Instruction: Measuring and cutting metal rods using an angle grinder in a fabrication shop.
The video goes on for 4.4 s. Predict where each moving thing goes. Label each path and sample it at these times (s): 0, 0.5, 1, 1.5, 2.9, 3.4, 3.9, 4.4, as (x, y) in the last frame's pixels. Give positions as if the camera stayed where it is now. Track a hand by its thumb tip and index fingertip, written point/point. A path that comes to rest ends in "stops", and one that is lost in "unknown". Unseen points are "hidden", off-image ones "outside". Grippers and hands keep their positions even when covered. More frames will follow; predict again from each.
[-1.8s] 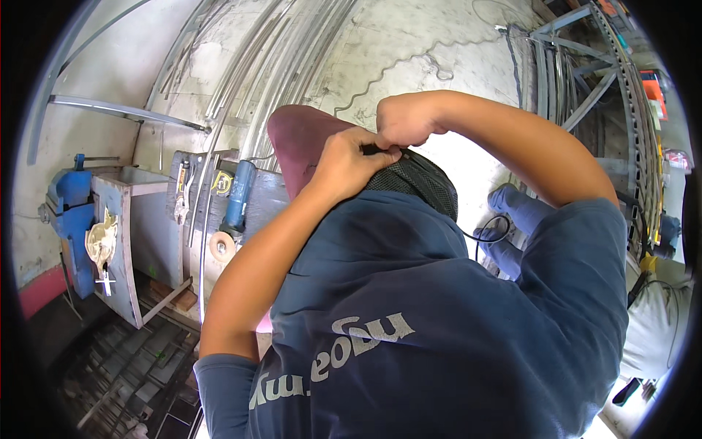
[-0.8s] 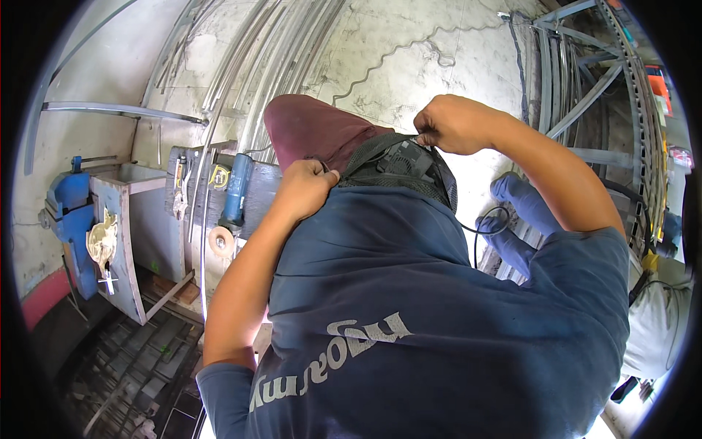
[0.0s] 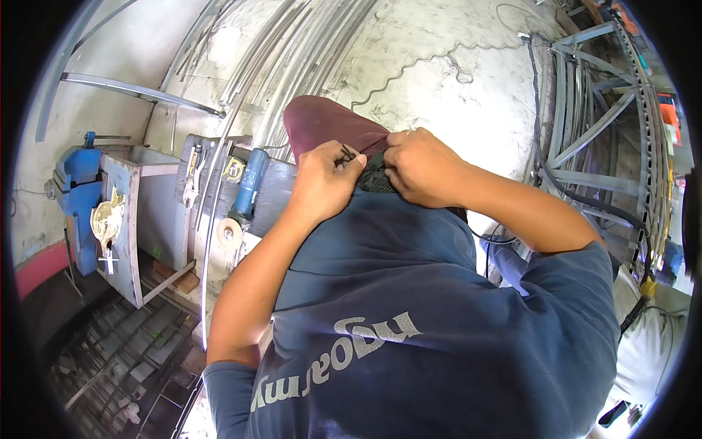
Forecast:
left hand: (363, 157)/(356, 161) (348, 173)/(344, 183) (329, 198)/(327, 197) (388, 189)/(393, 184) (370, 188)/(374, 151) (273, 267)/(274, 265) (332, 352)/(342, 351) (311, 243)/(309, 237)
right hand: (391, 175)/(397, 170) (424, 163)/(431, 160) (426, 163)/(432, 160) (447, 174)/(455, 166) (445, 168)/(436, 150) (363, 150)/(351, 148) (382, 219)/(375, 207) (434, 166)/(424, 169)

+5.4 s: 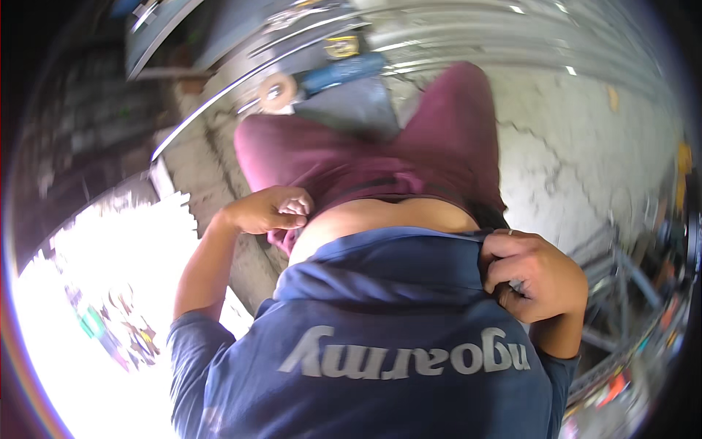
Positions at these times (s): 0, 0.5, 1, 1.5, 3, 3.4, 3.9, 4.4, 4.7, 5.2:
left hand: (308, 223)/(310, 216) (324, 250)/(318, 231) (322, 237)/(319, 228) (315, 248)/(314, 240) (321, 244)/(322, 233) (320, 239)/(317, 231) (316, 244)/(315, 230) (320, 247)/(318, 236) (327, 253)/(320, 241) (319, 248)/(314, 240)
right hand: (506, 287)/(494, 287) (333, 206)/(334, 198) (325, 216)/(326, 204) (321, 246)/(313, 226) (333, 229)/(323, 217) (337, 216)/(339, 200) (409, 100)/(396, 94) (336, 227)/(328, 214) (346, 227)/(330, 214) (336, 224)/(318, 213)

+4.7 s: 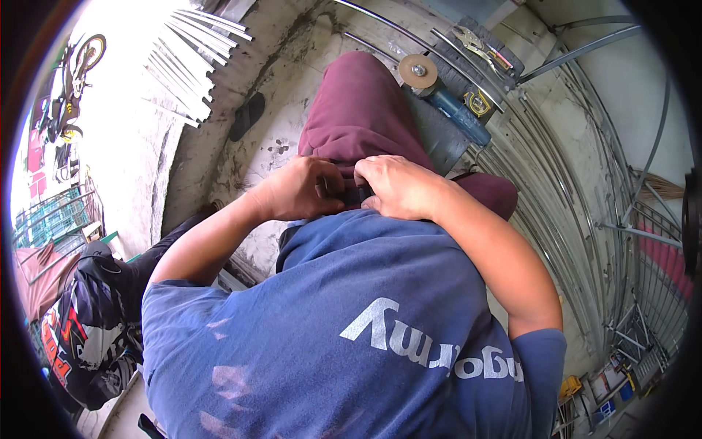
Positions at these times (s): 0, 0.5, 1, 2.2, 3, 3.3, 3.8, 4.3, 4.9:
left hand: (336, 210)/(337, 194) (336, 200)/(337, 190) (338, 193)/(337, 186) (329, 201)/(338, 189) (343, 201)/(344, 193) (345, 199)/(340, 189) (320, 207)/(319, 193) (330, 196)/(328, 187) (336, 197)/(337, 184)
right hand: (368, 207)/(366, 186) (365, 198)/(361, 176) (360, 191)/(362, 174) (358, 197)/(358, 182) (366, 200)/(361, 186) (366, 198)/(362, 181) (348, 199)/(346, 183) (379, 196)/(381, 186) (375, 177)/(381, 181)

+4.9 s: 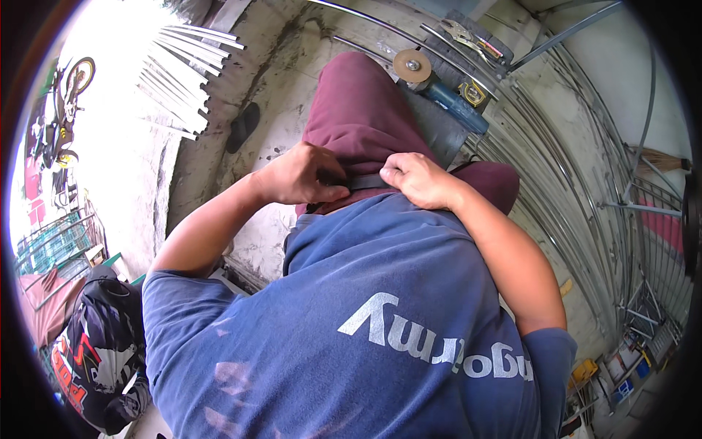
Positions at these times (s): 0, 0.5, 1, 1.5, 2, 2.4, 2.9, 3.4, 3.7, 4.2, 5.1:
black electronic box with fan: hidden hidden hidden (503, 260) (503, 260) (503, 260) (492, 256) (490, 249) (497, 250) (521, 291) (459, 97)
left hand: (345, 195)/(344, 183) (359, 192)/(356, 183) (397, 155)/(408, 161) (453, 288)/(467, 290) (466, 240)/(477, 243) (476, 237)/(480, 229) (467, 239)/(486, 236) (476, 225)/(498, 240) (486, 220)/(497, 242) (477, 237)/(489, 249) (484, 78)/(546, 61)
right hand: (380, 173)/(386, 177) (425, 160)/(439, 175) (488, 280)/(480, 287) (447, 300)/(431, 287) (472, 257)/(462, 263) (469, 287)/(475, 289) (458, 274)/(484, 269) (469, 277)/(493, 253) (482, 271)/(487, 249) (479, 306)/(528, 299) (578, 297)/(622, 246)

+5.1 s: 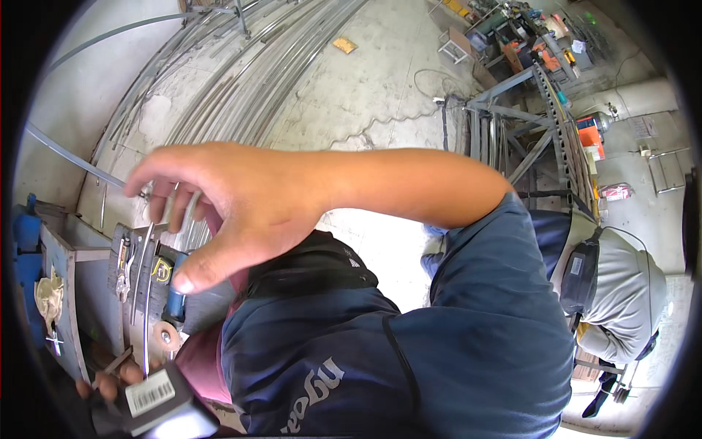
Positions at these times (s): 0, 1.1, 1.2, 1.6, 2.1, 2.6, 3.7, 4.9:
black electronic box with fan: (162, 404) (175, 421) (175, 421) (174, 420) (177, 414) (212, 233) (290, 256) (322, 271)
left hand: (138, 364)/(98, 355) (129, 385)/(94, 370) (106, 424)/(86, 405) unknown
right hand: (198, 308)/(133, 194) (220, 283)/(174, 214) (220, 282)/(174, 215) (225, 278)/(179, 213) (233, 271)/(188, 206) (320, 260)/(319, 244) (331, 276)/(288, 228) (359, 282)/(341, 248)

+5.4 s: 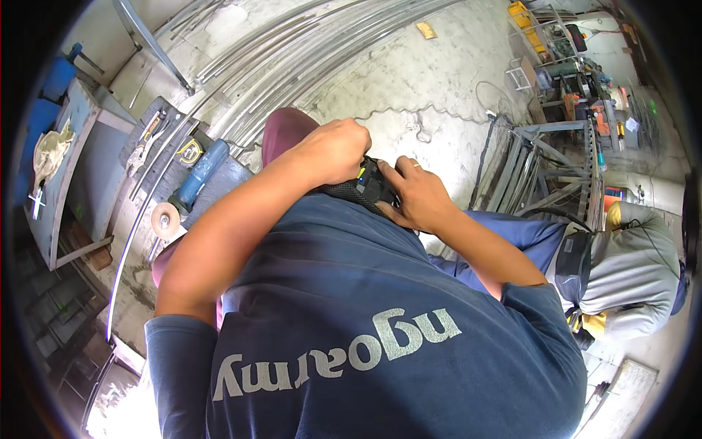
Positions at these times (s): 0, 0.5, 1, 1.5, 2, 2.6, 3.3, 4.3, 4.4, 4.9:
blue angle grinder: (197, 182) (197, 182) (197, 182) (197, 182) (197, 182) (197, 182) (197, 182) (203, 191) (213, 196) (206, 148)
curved steel rod: (195, 110) (195, 110) (195, 110) (195, 110) (195, 110) (195, 110) (195, 110) (208, 101) (212, 98) (215, 40)
left hand: (350, 159)/(352, 157) (354, 176)/(346, 169) (368, 202)/(365, 196) (307, 175)/(301, 165) (270, 212)/(262, 229) (247, 222)/(252, 231) (221, 290)/(220, 285) (159, 179)/(155, 171) (160, 176)/(156, 169) (163, 87)/(152, 89)
right hand: (384, 207)/(382, 164) (394, 182)/(390, 170) (322, 175)/(331, 167) (371, 187)/(377, 181) (370, 190)/(376, 195) (412, 203)/(401, 200) (306, 229)/(307, 214) (192, 199)/(184, 193) (205, 197)/(194, 191) (213, 155)/(189, 133)

